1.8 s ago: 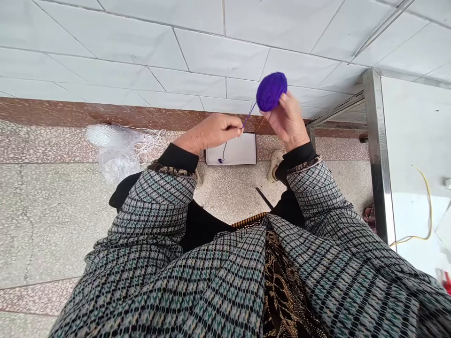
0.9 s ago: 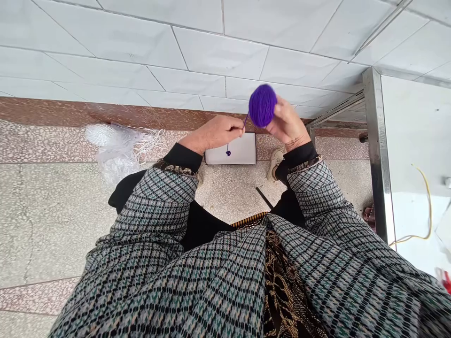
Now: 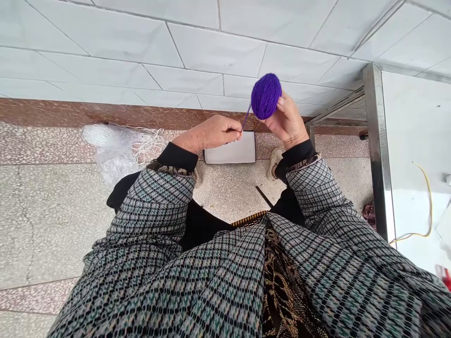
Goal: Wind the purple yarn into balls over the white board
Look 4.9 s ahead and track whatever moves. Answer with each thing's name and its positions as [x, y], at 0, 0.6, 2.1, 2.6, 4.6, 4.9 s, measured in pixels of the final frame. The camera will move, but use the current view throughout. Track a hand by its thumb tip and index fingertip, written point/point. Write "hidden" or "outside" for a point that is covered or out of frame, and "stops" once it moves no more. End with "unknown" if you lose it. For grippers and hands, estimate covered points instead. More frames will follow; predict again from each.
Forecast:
large purple yarn ball: [266, 96] [249, 131] [234, 133] [233, 163] [242, 172] [222, 152]
small purple yarn ball: [228, 151] [228, 148] [191, 145] [214, 145] [264, 179] [257, 154]
left hand: [238, 136]/[235, 143] [239, 142]/[235, 148] [193, 151]/[191, 145] [209, 148]/[212, 134] [238, 178]/[247, 175] [219, 150]/[228, 146]
right hand: [270, 94]/[261, 91] [246, 135]/[248, 122] [235, 138]/[234, 129] [216, 140]/[216, 137] [263, 175]/[264, 178] [256, 153]/[259, 154]

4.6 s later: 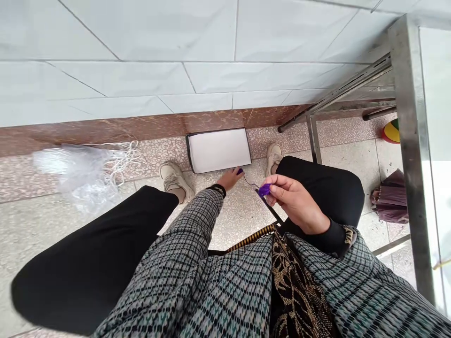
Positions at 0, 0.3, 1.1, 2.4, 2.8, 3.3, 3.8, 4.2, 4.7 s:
large purple yarn ball: [240, 172] [214, 154] [195, 154] stops
small purple yarn ball: [264, 190] [252, 160] [204, 117] [218, 95] [223, 92] [219, 110] [212, 104] [227, 92] [218, 124]
left hand: [236, 179]/[245, 174] [210, 153]/[220, 146] [205, 116]/[208, 115] [221, 111]/[225, 108] [213, 109]/[219, 114] [212, 103]/[220, 102] [212, 105]/[209, 105] [222, 113]/[224, 122] [215, 113]/[220, 122]
right hand: [262, 189]/[264, 189] [250, 159]/[254, 160] [208, 111]/[202, 115] [219, 94]/[221, 98] [216, 88]/[227, 93] [203, 108]/[215, 111] [201, 106]/[213, 111] [219, 93]/[225, 97] [220, 128]/[221, 129]

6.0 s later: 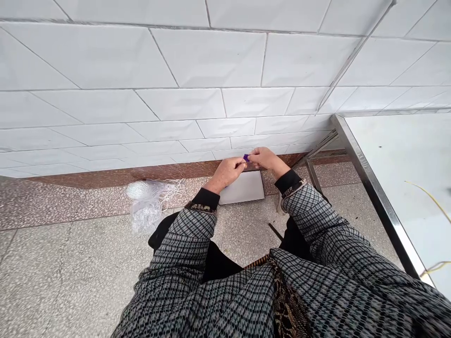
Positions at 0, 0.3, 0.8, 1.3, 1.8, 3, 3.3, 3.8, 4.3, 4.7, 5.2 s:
small purple yarn ball: [247, 159] [246, 166] [247, 155] [247, 172] [248, 166] [246, 154] [244, 151] [242, 156] [246, 161] [248, 174] [248, 157]
left hand: [246, 165]/[243, 170] [243, 165]/[241, 170] [247, 168]/[244, 174] [244, 167]/[243, 172] [245, 166]/[243, 172] [247, 160]/[244, 167] [245, 153]/[241, 157] [241, 158]/[238, 162] [244, 166]/[242, 170] stops

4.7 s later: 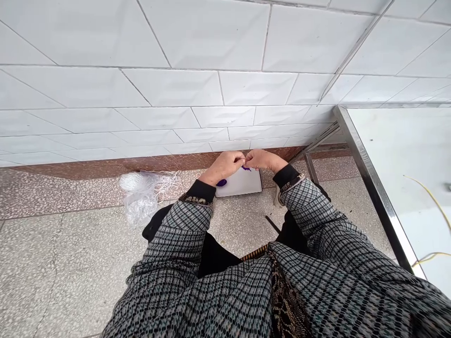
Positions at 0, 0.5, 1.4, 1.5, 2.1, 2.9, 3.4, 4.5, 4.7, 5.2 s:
small purple yarn ball: [246, 167] [246, 149] [245, 161] [246, 166] [247, 158] [247, 161] [243, 148] [246, 179] [248, 181] [251, 164]
left hand: [242, 161]/[241, 165] [242, 160]/[239, 166] [242, 160]/[241, 166] [240, 159]/[239, 164] [241, 159]/[238, 165] [242, 159]/[241, 164] [244, 161]/[242, 166] [237, 174]/[237, 179] [242, 175]/[242, 181] [244, 178]/[245, 183]
right hand: [244, 168]/[247, 167] [244, 151]/[249, 150] [245, 162]/[245, 161] [248, 168]/[246, 167] [246, 159]/[247, 157] [246, 162]/[246, 161] [241, 149]/[246, 150] [247, 180]/[247, 181] [250, 182]/[251, 183] [246, 165]/[251, 165]

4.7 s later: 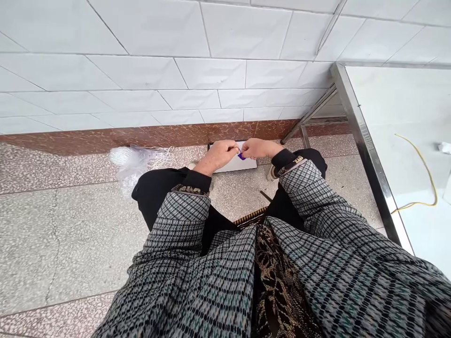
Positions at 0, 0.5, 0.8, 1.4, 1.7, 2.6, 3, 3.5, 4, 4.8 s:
small purple yarn ball: [242, 156] [245, 137] [244, 155] [239, 129] [236, 131] [245, 153] [242, 134] [244, 151] [241, 140] [242, 152]
left hand: [236, 150]/[236, 155] [239, 153]/[239, 157] [236, 146]/[237, 152] [239, 132]/[240, 140] [236, 135]/[236, 139] [238, 144]/[236, 150] [242, 148]/[241, 153] [239, 146]/[236, 152] [241, 148]/[238, 153] [237, 147]/[237, 153]
right hand: [244, 157]/[245, 157] [240, 138]/[244, 137] [245, 157]/[248, 155] [235, 131]/[243, 133] [233, 134]/[239, 131] [246, 155]/[246, 154] [243, 135]/[246, 135] [246, 153]/[247, 151] [237, 143]/[238, 138] [239, 154]/[241, 149]

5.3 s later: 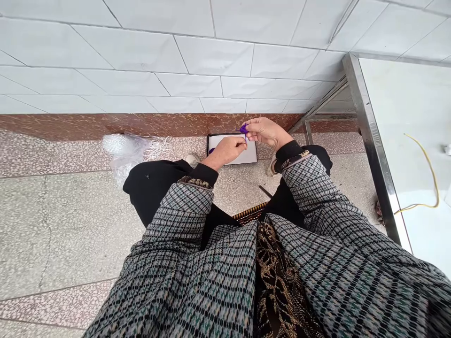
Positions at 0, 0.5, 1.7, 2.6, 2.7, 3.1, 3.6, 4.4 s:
small purple yarn ball: [243, 130] [245, 140] [244, 133] [244, 144] [244, 143] [245, 129] [244, 132] [242, 128]
left hand: [244, 146]/[242, 151] [239, 141]/[239, 147] [237, 140]/[237, 145] [235, 137]/[235, 142] [238, 139]/[238, 145] [239, 142]/[238, 146] [242, 142]/[241, 147] [243, 138]/[244, 143]
right hand: [240, 131]/[243, 127] [244, 143]/[245, 140] [239, 133]/[245, 131] [246, 147]/[245, 144] [247, 144]/[246, 141] [240, 128]/[247, 126] [244, 134]/[247, 131] [240, 130]/[246, 128]

